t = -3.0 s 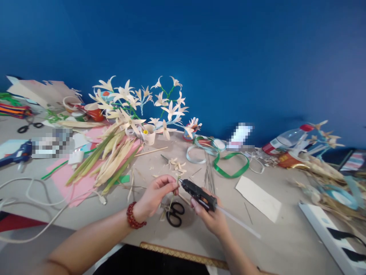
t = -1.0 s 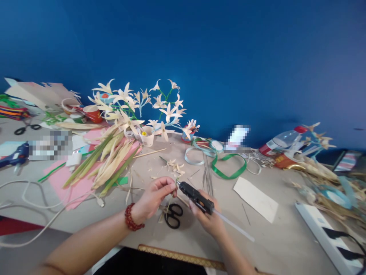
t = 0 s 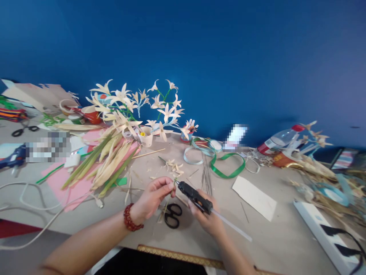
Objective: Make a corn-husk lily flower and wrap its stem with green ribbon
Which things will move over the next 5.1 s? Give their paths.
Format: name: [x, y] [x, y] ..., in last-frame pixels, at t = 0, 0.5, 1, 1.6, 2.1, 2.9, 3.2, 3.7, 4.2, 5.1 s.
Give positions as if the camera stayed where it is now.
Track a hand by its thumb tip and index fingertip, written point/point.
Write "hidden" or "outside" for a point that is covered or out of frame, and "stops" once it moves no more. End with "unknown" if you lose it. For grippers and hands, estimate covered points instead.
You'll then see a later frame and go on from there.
black hot glue gun: [196, 198] [195, 200] [195, 199] [194, 200] [216, 195] [252, 208] stops
curled corn-husk petal: hidden hidden hidden hidden hidden [181, 171] [179, 169] [179, 188] [178, 184] [180, 189]
left hand: [174, 185]/[173, 189] [174, 185]/[173, 189] [175, 186]/[174, 189] [174, 185]/[172, 189] [169, 180]/[167, 184] [168, 180]/[166, 183] [168, 179]/[168, 182] [174, 187]/[173, 188] [173, 187]/[172, 188] [174, 189]/[171, 193]
right hand: [190, 201]/[194, 209] [190, 204]/[195, 210] [190, 204]/[193, 208] [190, 204]/[195, 209] [218, 202]/[216, 195] [185, 175]/[183, 173] [182, 172]/[184, 175] [182, 183]/[183, 186] [182, 185]/[180, 187] [183, 189]/[186, 191]

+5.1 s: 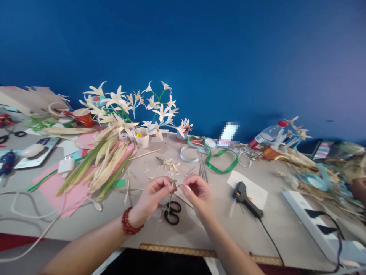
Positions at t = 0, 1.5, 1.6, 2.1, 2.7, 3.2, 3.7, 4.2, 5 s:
curled corn-husk petal: [179, 186] [177, 185] [177, 185] [178, 184] [178, 184] [179, 184] [175, 189] [173, 197] [168, 183]
left hand: [173, 186]/[171, 190] [174, 187]/[172, 192] [174, 187]/[172, 192] [174, 187]/[172, 192] [175, 187]/[171, 193] [174, 188]/[172, 192] [176, 189]/[176, 192] [173, 192]/[176, 197] [172, 187]/[171, 193]
right hand: [182, 185]/[185, 188] [179, 184]/[181, 188] [179, 184]/[182, 188] [178, 185]/[182, 187] [179, 185]/[182, 186] [179, 185]/[182, 184] [187, 188]/[187, 185] [181, 199]/[181, 192] [173, 195]/[173, 196]

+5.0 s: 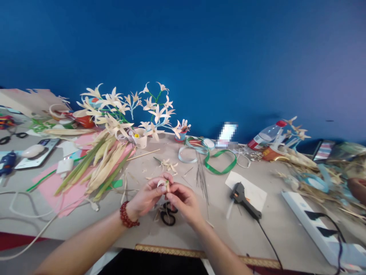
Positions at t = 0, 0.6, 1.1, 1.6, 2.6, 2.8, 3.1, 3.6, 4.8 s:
thin flower stem with green tip: [166, 199] [166, 199] [166, 198] [165, 200] [164, 204] [162, 205] [162, 206] [161, 207] [163, 205]
left hand: [166, 187]/[166, 193] [167, 188]/[166, 193] [166, 188]/[165, 195] [167, 191]/[166, 199] [166, 195]/[166, 200] [166, 195]/[165, 202] [167, 197]/[166, 200] [167, 199]/[166, 202] [169, 194]/[169, 203]

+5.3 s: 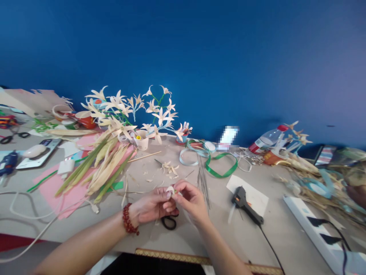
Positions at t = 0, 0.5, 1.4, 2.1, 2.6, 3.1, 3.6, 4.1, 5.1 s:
black hot glue gun: [245, 205] [245, 205] [245, 205] [245, 205] [245, 205] [245, 205] [247, 204] [251, 199] [283, 202]
thin flower stem with green tip: [168, 203] [169, 200] [170, 196] [168, 196] [165, 200] stops
curled corn-husk petal: [170, 190] [170, 186] [174, 181] [171, 180] stops
left hand: [172, 193]/[171, 200] [172, 190]/[169, 199] [173, 194]/[173, 195] [170, 190]/[169, 193] [169, 191]/[167, 193] [169, 192]/[166, 191] [167, 190]/[165, 190] [169, 189]/[166, 191] [169, 188]/[168, 192]
right hand: [174, 195]/[176, 195] [173, 192]/[176, 194] [175, 191]/[178, 194] [175, 192]/[177, 186] [197, 181]/[194, 188] [214, 203]/[217, 220] [248, 210]/[248, 201] [253, 208]/[252, 202] [288, 205]/[268, 202]

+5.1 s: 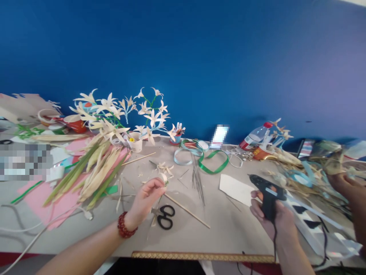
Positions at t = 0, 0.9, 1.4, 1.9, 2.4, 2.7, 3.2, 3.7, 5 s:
black hot glue gun: [269, 193] [188, 207] [181, 206] [180, 206] [181, 206] [180, 206] [180, 206] [180, 206] [231, 189]
thin flower stem with green tip: [160, 199] [161, 194] [161, 194] [161, 194] [161, 194] [161, 194] [161, 194] [161, 194] [152, 189]
curled corn-husk petal: [164, 178] [164, 179] [163, 179] [163, 180] [163, 180] [162, 180] [162, 180] [162, 180] [152, 169]
left hand: [164, 188]/[162, 192] [163, 189]/[161, 193] [164, 189]/[162, 193] [163, 189]/[162, 194] [164, 190]/[162, 195] [163, 190]/[162, 195] [163, 190]/[162, 195] [163, 189]/[162, 194] [154, 180]/[151, 184]
right hand: [273, 195]/[256, 194] [187, 215]/[186, 213] [185, 213]/[182, 207] [184, 213]/[182, 206] [185, 212]/[182, 208] [184, 211]/[183, 208] [183, 211]/[183, 209] [183, 211]/[183, 210] [230, 196]/[232, 192]

